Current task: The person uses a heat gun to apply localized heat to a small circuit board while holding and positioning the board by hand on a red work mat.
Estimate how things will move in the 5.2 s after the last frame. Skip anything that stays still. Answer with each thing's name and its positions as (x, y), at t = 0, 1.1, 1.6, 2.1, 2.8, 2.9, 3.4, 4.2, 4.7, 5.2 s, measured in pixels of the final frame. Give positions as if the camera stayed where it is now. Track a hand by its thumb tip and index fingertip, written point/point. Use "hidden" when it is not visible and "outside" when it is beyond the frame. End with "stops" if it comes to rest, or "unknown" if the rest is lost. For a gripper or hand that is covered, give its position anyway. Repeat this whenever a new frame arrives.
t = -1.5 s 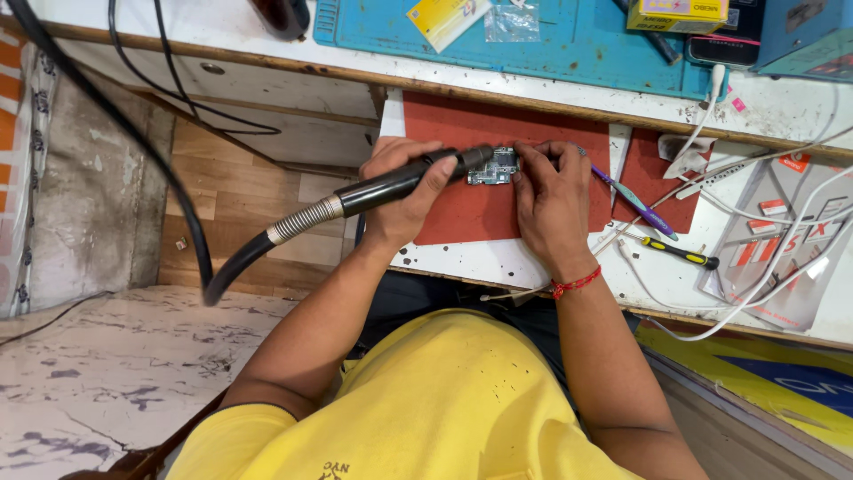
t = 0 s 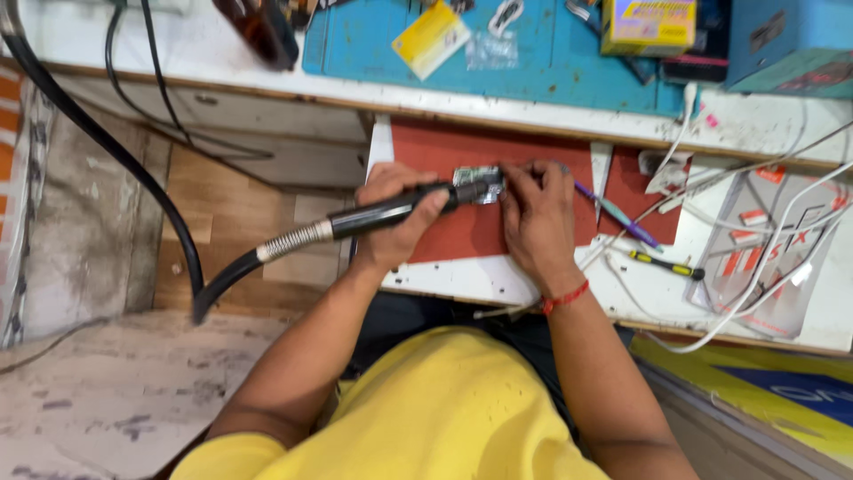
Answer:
black heat gun wand with hose: (386, 212) (365, 208) (365, 209) (370, 205) (380, 209) (380, 208) (369, 205) (378, 207) stops
left hand: (441, 194)/(430, 177) (423, 185)/(415, 172) (422, 187)/(415, 174) (425, 183)/(415, 169) (435, 188)/(423, 174) (439, 193)/(428, 176) (430, 186)/(421, 172) (429, 183)/(418, 168) (434, 193)/(427, 179) (437, 190)/(425, 174)

